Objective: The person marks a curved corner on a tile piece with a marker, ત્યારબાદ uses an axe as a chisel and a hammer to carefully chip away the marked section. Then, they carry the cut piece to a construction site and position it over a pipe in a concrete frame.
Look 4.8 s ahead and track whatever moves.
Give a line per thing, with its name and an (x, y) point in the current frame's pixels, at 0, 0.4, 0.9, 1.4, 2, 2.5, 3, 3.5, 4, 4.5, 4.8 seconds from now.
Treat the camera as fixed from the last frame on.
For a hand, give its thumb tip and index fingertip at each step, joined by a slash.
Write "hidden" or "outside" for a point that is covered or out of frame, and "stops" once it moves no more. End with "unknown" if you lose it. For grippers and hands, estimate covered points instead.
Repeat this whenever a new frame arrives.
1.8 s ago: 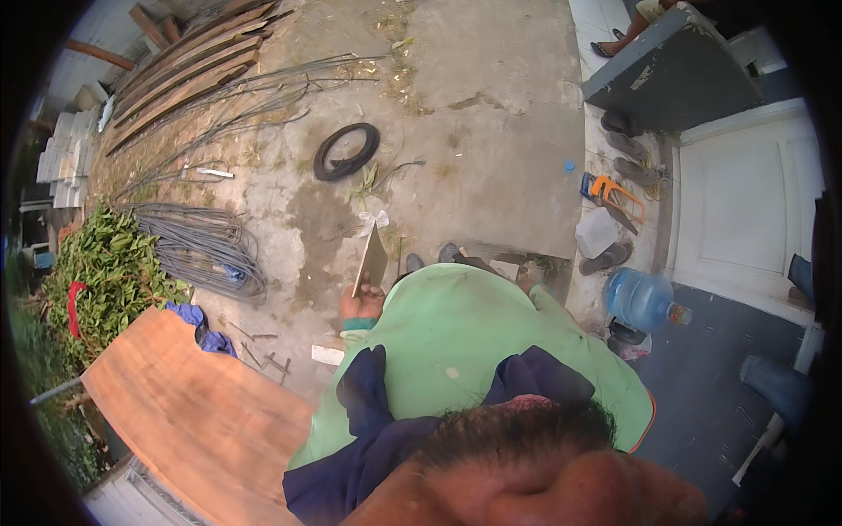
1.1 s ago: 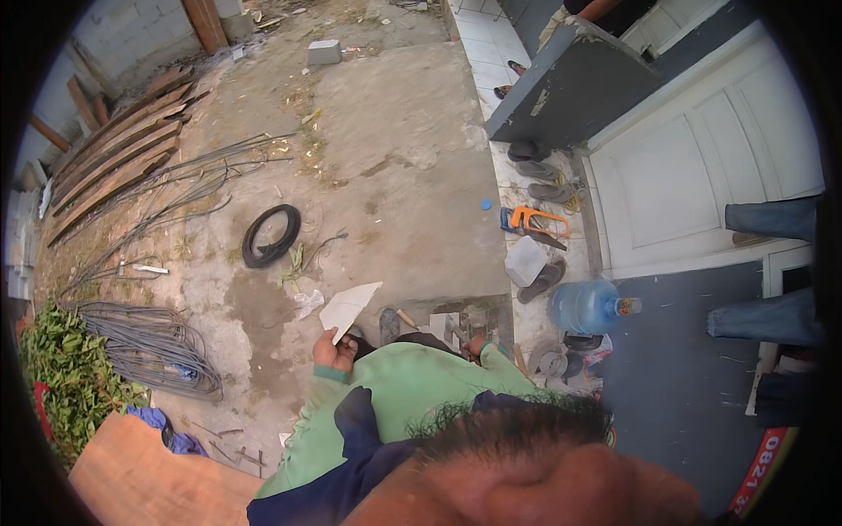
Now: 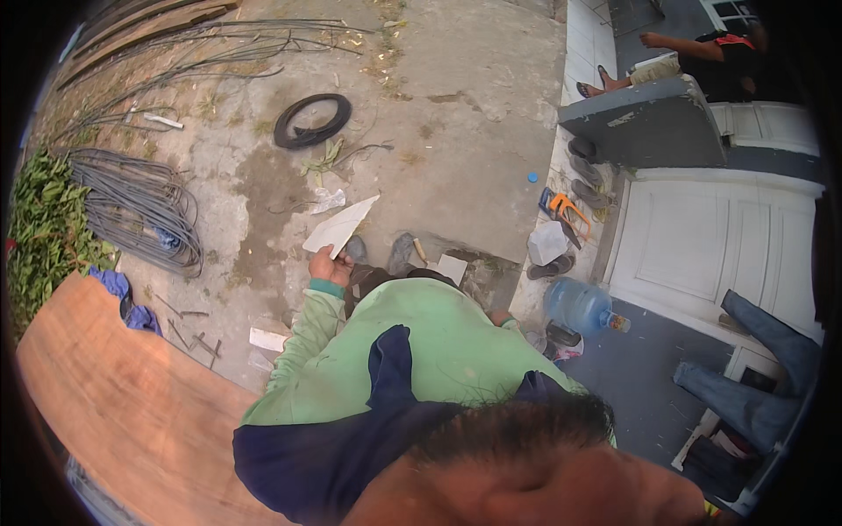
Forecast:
long white ceramic tile piece: (338, 227) (309, 257) (305, 278) (298, 263) (289, 274) (319, 270) (389, 247) (482, 194) (478, 233) (470, 238) (469, 211)
small metal axe: hidden hidden hidden hidden hidden (470, 267) (466, 308) (458, 340) (504, 305) (514, 244) (487, 192)
left hand: (342, 243)/(345, 238) (311, 278)/(312, 277) (303, 302)/(305, 297) (291, 289)/(294, 287) (294, 298)/(297, 293) (310, 294)/(314, 292) (372, 266)/(374, 262) (464, 214)/(461, 207) (467, 267)/(464, 262) (457, 283)/(454, 284) (464, 213)/(464, 194)
right hand: (491, 315)/(495, 320) (493, 293)/(497, 296) (485, 269)/(490, 273) (486, 264)/(488, 260) (483, 264)/(488, 266) (478, 280)/(482, 285) (466, 327)/(467, 330) (456, 358)/(455, 362) (493, 313)/(490, 314) (496, 256)/(497, 255) (483, 210)/(486, 210)

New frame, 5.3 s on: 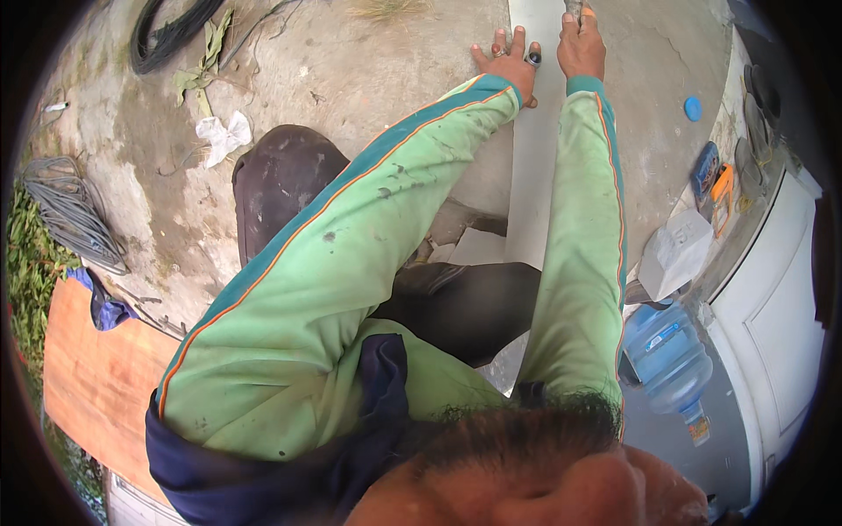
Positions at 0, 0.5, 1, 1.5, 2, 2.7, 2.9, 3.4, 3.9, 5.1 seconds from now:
long white ceramic tile piece: (537, 118) (548, 91) (545, 87) (548, 100) (548, 106) (548, 116) (553, 119) (545, 120) (548, 131) (532, 133)
small metal axe: (572, 7) outside outside outside (596, 22) (598, 55) (610, 66) (607, 92) (619, 118) (601, 221)
right hand: (567, 17)/(579, 8) outside outside (578, 8)/(592, 3) (582, 41)/(597, 32) (587, 84)/(605, 71) (594, 98)/(611, 87) (585, 126)/(602, 114) (590, 158)/(606, 144) (559, 247)/(566, 247)

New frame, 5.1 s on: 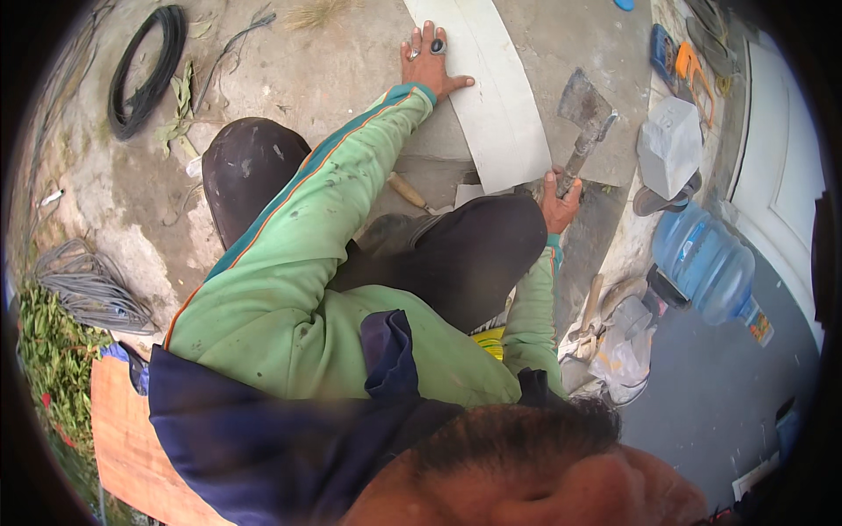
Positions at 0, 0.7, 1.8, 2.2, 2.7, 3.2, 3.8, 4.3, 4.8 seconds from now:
long white ceramic tile piece: (489, 79) hidden hidden hidden (491, 93) (493, 96) (497, 76) stops
small metal axe: (584, 138) outside (507, 31) (520, 50) (524, 63) (559, 139) (544, 56) (565, 38) (573, 48)
right hand: (553, 175)/(560, 175) (499, 30)/(511, 26) (513, 60)/(523, 61) (524, 80)/(534, 78) (534, 106)/(544, 106) (536, 176)/(541, 175) (538, 90)/(546, 88) (554, 70)/(561, 65) (553, 78)/(564, 77)

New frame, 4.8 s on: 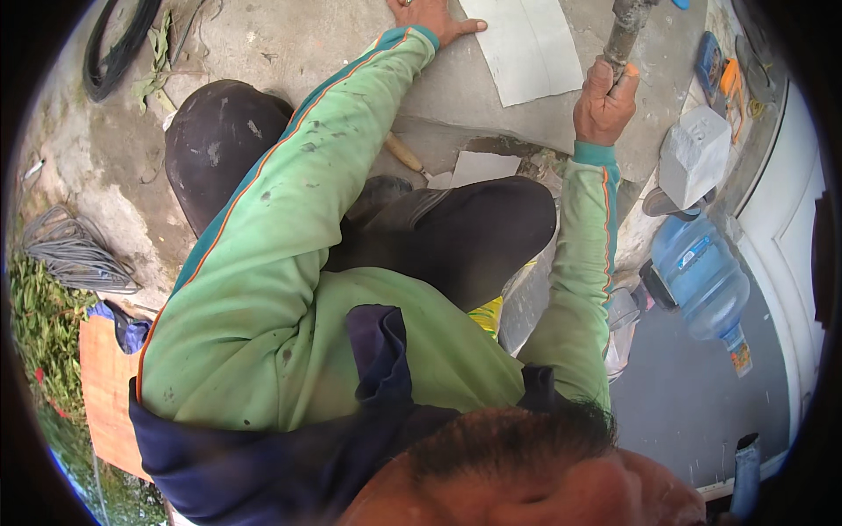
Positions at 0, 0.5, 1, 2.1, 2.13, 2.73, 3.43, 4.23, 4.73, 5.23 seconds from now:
long white ceramic tile piece: (525, 43) (532, 52) hidden (521, 30) (520, 28) (501, 33) (494, 40) (502, 58) (508, 71) (509, 71)
small metal axe: (624, 33) (641, 77) (616, 101) (630, 93) (628, 89) (630, 102) (630, 102) (632, 97) (557, 64) (549, 63)
right hand: (593, 59)/(603, 59) (600, 105)/(605, 100) (592, 139)/(595, 134) (620, 125)/(640, 125) (620, 113)/(640, 113) (510, 27)/(545, 23) (500, 25)/(540, 18) (614, 130)/(619, 132) (550, 107)/(560, 104) (542, 100)/(555, 96)

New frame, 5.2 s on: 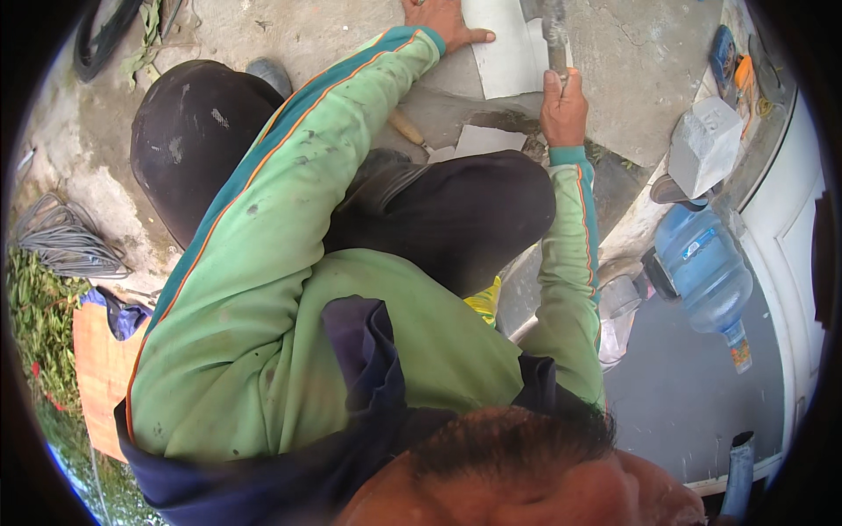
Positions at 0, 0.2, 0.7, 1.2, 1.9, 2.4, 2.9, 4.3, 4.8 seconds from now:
long white ceramic tile piece: (511, 43) (511, 44) hidden hidden hidden (507, 18) hidden (513, 34) (507, 30)
small metal axe: (555, 34) (575, 43) (616, 90) (605, 91) outside outside outside outside outside
right hand: (547, 73)/(560, 70) (557, 88)/(565, 84) (579, 125)/(576, 120) (581, 131)/(577, 127) (546, 33)/(558, 34) outside outside (601, 29)/(626, 21) outside/(576, 0)

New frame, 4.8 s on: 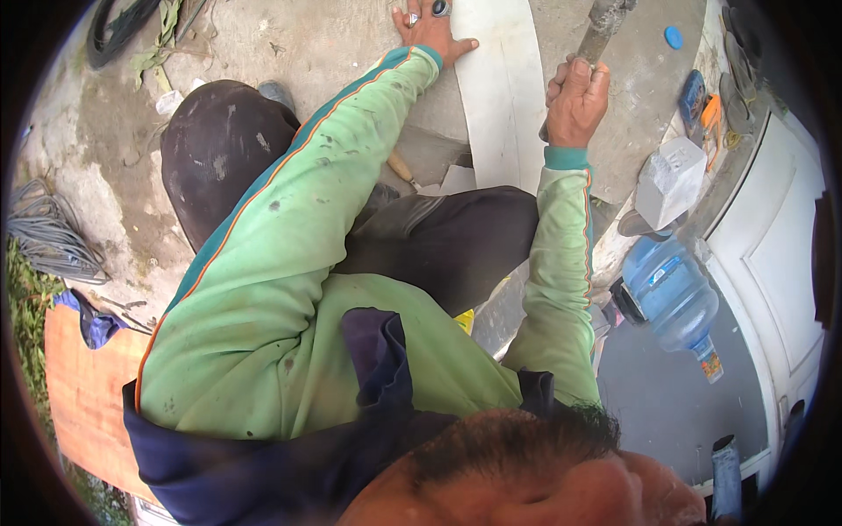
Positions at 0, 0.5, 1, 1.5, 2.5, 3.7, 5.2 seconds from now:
long white ceramic tile piece: (503, 79) (497, 84) hidden hidden (494, 62) (510, 83) (508, 50)
small metal axe: (600, 29) (561, 20) (581, 43) (533, 47) outside (570, 28) outside
right hand: (573, 57)/(569, 59) (536, 46)/(538, 48) (545, 68)/(546, 68) (531, 81)/(539, 83) outside (556, 56)/(559, 64) outside

